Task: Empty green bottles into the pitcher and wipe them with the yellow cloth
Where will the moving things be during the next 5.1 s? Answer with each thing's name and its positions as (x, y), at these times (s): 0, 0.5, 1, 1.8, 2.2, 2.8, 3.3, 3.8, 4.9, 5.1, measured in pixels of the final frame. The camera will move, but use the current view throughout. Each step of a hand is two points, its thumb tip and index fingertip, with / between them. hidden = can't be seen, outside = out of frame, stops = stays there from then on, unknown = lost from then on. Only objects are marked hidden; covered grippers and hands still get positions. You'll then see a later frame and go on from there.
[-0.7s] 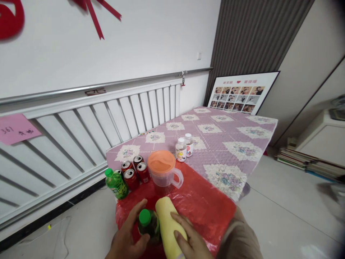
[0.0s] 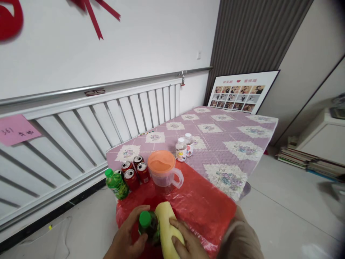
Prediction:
yellow cloth: (168, 230) (163, 222) (170, 225) (170, 225) (165, 222) (163, 220) (170, 225) (165, 225) (140, 216) (153, 202)
right hand: (173, 235)/(169, 219) (170, 231)/(165, 212) (174, 233)/(171, 216) (174, 232)/(171, 216) (170, 231)/(165, 213) (172, 232)/(168, 211) (175, 233)/(170, 216) (169, 231)/(165, 215) (156, 223)/(141, 206) (161, 206)/(149, 195)

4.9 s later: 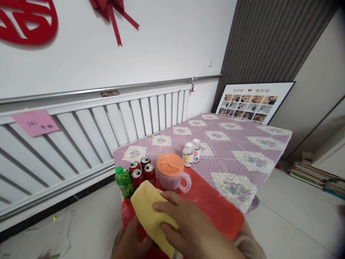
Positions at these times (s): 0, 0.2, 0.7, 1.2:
yellow cloth: (153, 214) (164, 203) (169, 222) hidden
right hand: (168, 223)/(153, 205) (171, 207)/(160, 196) (174, 226)/(169, 216) unknown

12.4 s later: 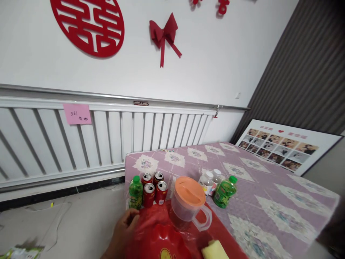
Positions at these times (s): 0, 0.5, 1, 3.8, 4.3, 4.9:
green plastic bottle: (135, 193) (136, 191) (141, 208) outside outside (175, 258)
green bottle cap: (136, 179) (137, 179) (132, 188) (179, 252) (179, 251) (178, 246)
left hand: (137, 213)/(138, 213) (141, 195)/(132, 181) (143, 211)/(135, 191) outside/(177, 241) outside/(178, 239) outside/(178, 239)

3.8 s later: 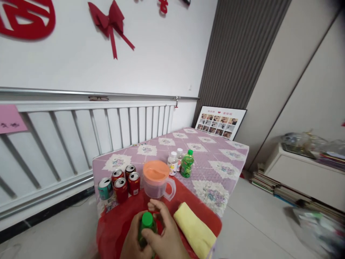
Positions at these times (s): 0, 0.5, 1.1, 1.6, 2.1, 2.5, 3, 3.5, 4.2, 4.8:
green bottle cap: (147, 219) (146, 218) (147, 215) (147, 216) (146, 216) (147, 216) (146, 215) (167, 214) (173, 236) (177, 254)
left hand: (151, 238)/(149, 213) (150, 232)/(149, 212) (149, 228)/(149, 210) (151, 235)/(150, 212) unknown
right hand: (149, 233)/(149, 201) (149, 225)/(144, 203) (149, 221)/(147, 205) (147, 222)/(146, 211) (145, 225)/(146, 209) (145, 226)/(146, 207) (144, 226)/(144, 211) (166, 218)/(164, 208) (186, 254)/(179, 253) outside/(175, 246)

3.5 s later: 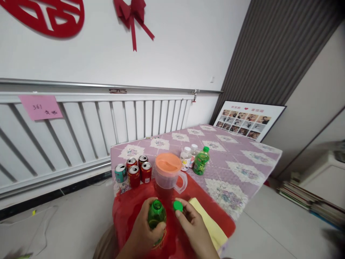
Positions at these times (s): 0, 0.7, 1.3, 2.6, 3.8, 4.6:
green plastic bottle: (157, 219) (156, 220) (156, 219) (149, 207) (152, 202) (152, 202)
green bottle cap: (178, 206) (182, 227) (185, 244) (186, 247) hidden hidden
clear pitcher with orange lid: (168, 172) (168, 172) (168, 172) (168, 172) (166, 173) (181, 186)
left hand: (158, 223)/(157, 201) (159, 222)/(155, 201) (159, 224)/(156, 201) (152, 210)/(147, 191) (154, 209)/(148, 189) (154, 209)/(148, 188)
right hand: (176, 208)/(175, 199) (194, 248)/(187, 245) (192, 255)/(183, 237) (188, 241)/(184, 226) (181, 167)/(183, 177) (203, 162)/(213, 175)

